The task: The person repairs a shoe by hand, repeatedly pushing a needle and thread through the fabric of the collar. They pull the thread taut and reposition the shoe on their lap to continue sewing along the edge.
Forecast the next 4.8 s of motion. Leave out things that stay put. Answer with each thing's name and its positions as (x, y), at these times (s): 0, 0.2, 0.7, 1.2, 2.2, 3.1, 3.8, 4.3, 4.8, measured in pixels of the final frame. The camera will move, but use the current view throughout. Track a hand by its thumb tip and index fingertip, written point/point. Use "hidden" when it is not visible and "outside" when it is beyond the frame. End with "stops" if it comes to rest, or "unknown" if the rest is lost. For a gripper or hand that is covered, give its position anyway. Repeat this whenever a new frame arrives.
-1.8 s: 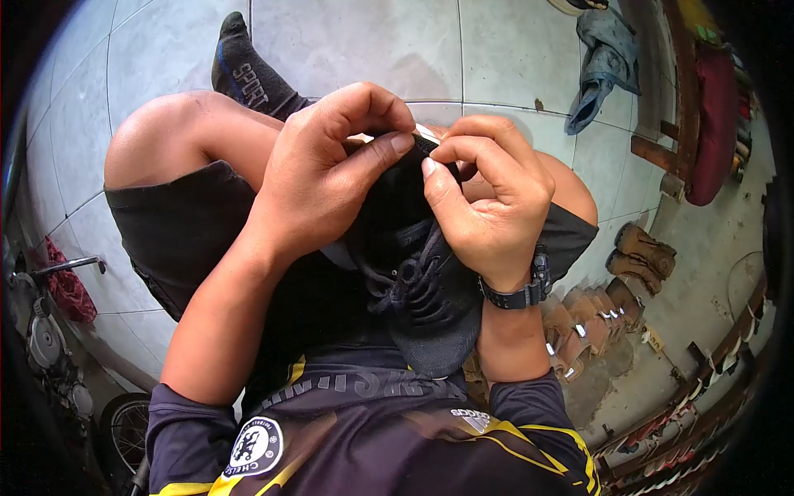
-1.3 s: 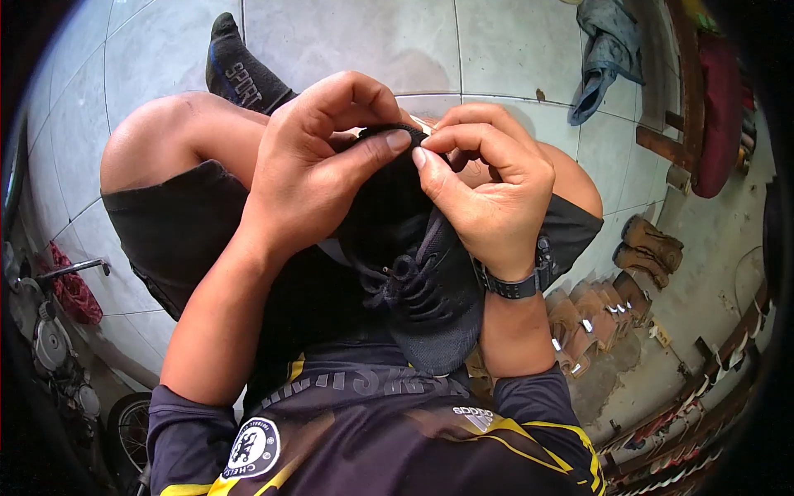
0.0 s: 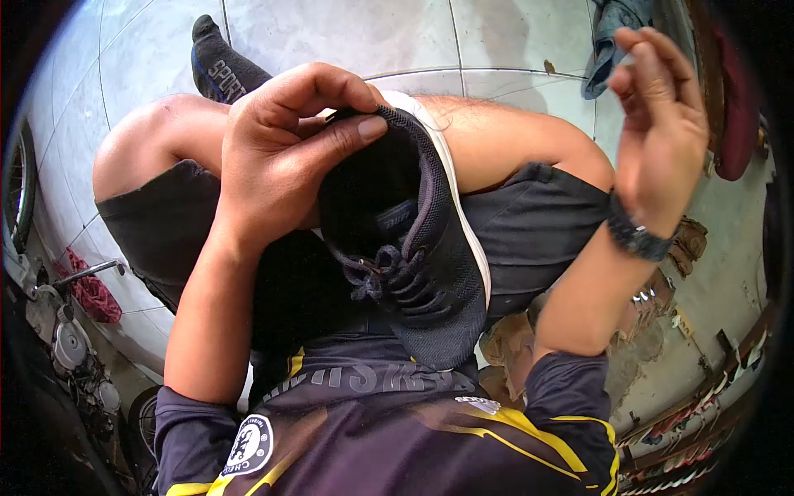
black sneaker with white sole: (409, 236) (405, 237) (403, 238) (405, 224) (397, 195) (394, 203) (397, 215) stops
sewing needle with black thread: (624, 60) hidden (664, 55) (540, 66) (418, 109) (418, 112) (420, 107) (410, 109) (404, 112)

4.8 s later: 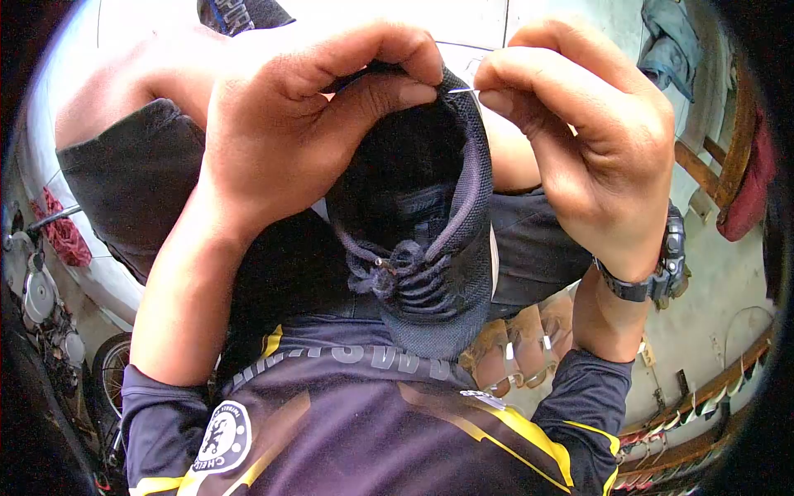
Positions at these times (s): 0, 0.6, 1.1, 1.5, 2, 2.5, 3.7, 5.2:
black sneaker with white sole: (417, 217) (419, 218) (416, 217) (414, 224) (422, 225) (424, 233) (423, 243) (413, 244)
sewing needle with black thread: (464, 92) (463, 96) (464, 95) (464, 96) (482, 90) (477, 93) (474, 93) (456, 96)
left hand: (404, 91)/(421, 70) (402, 95)/(416, 76) (397, 94)/(405, 69) (413, 87)/(429, 60) (389, 83)/(408, 54) (420, 88)/(433, 64) (413, 96)/(429, 64) (398, 87)/(410, 56)
right hand: (504, 90)/(495, 71) (491, 106)/(487, 92) (484, 107)/(474, 91) (491, 110)/(479, 88) (513, 107)/(505, 83) (523, 100)/(522, 84) (506, 101)/(503, 84) (479, 107)/(477, 89)

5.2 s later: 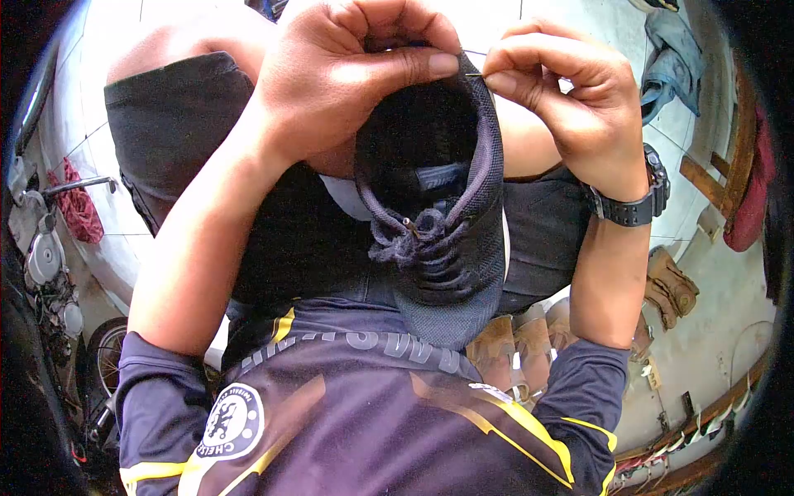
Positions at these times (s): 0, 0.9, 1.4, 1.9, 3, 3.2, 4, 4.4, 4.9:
black sneaker with white sole: (434, 205) (416, 218) (422, 225) (433, 225) (440, 224) (441, 224) (465, 242) (468, 246) (501, 285)
sewing needle with black thread: (475, 76) (468, 81) (460, 90) (487, 76) (489, 78) (461, 85) (451, 90) (437, 98) (459, 85)
right hand: (494, 86)/(493, 70) (484, 89)/(479, 73) (478, 96)/(470, 78) (513, 83)/(505, 71) (513, 82)/(515, 66) (498, 83)/(497, 68) (494, 87)/(494, 73) (490, 90)/(483, 77) (493, 102)/(495, 85)

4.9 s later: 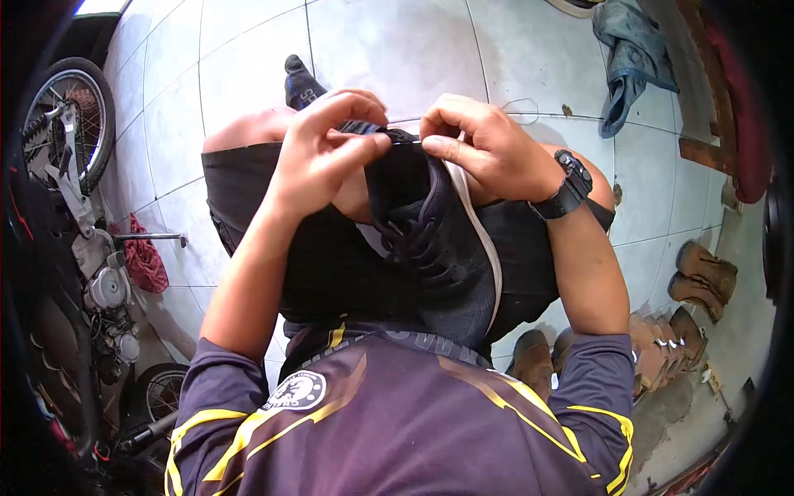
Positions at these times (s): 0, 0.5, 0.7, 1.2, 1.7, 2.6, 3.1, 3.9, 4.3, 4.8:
sewing needle with black thread: (411, 143) (404, 146) (404, 147) (402, 146) (385, 163) (393, 158) (371, 174) (106, 336) (107, 367) (115, 355)
left hand: (387, 140)/(383, 120) (396, 164)/(373, 149) (397, 161)/(379, 149) (394, 159)/(375, 163) (377, 179)/(364, 186) (394, 166)/(373, 178) (368, 189)/(357, 203) (97, 356)/(142, 371) (106, 393)/(147, 401) (116, 379)/(149, 380)
right hand: (432, 146)/(432, 136) (424, 140)/(419, 136) (418, 143)/(413, 136) (412, 155)/(392, 112) (410, 154)/(401, 121) (408, 152)/(415, 143) (417, 150)/(421, 139) (647, 52)/outside (544, 72)/(516, 30) (474, 125)/(467, 106)

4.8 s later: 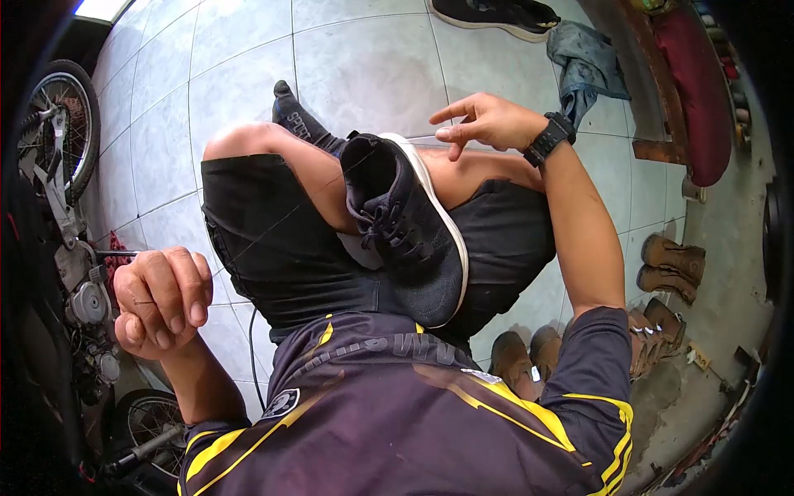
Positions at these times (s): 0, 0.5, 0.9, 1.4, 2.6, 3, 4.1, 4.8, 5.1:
sewing needle with black thread: (130, 312) (125, 317) (121, 307) (122, 289) (132, 267) (126, 252) (145, 239) (151, 219) (166, 200)
left hand: (132, 331)/(159, 347) (124, 339)/(161, 359) (113, 322)/(155, 349) (109, 298)/(144, 327) (122, 272)/(154, 307) (120, 256)/(140, 287) (143, 238)/(152, 259) (145, 222)/(157, 240) (150, 213)/(157, 232)
right hand: (442, 138)/(435, 124) (472, 111)/(467, 87) (482, 90)/(474, 81) (418, 135)/(404, 126) (411, 133)/(409, 134) (480, 108)/(458, 74) (506, 69)/(503, 64) (542, 73)/(550, 48) (556, 92)/(555, 60)

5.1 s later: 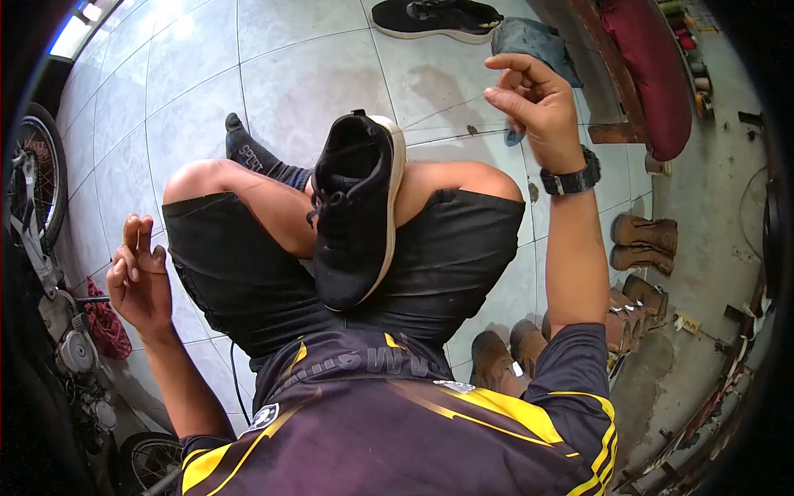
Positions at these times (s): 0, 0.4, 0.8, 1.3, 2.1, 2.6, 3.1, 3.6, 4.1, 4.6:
sewing needle with black thread: (134, 248) (159, 280) (154, 279) (141, 285) (123, 297) (99, 319) hidden hidden hidden (235, 161)
left hand: (121, 262)/(130, 280) (158, 286)/(162, 297) (153, 288)/(157, 297) (137, 290)/(144, 302) (120, 306)/(126, 317) (96, 321)/(105, 331) unknown
right hand: (491, 97)/(487, 65) (519, 96)/(512, 67) (556, 109)/(538, 71) (515, 148)/(505, 118) (484, 177)/(502, 175) (464, 178)/(464, 159) (461, 127)/(472, 111) (421, 148)/(408, 95) (381, 203)/(363, 124) (562, 178)/(559, 131)

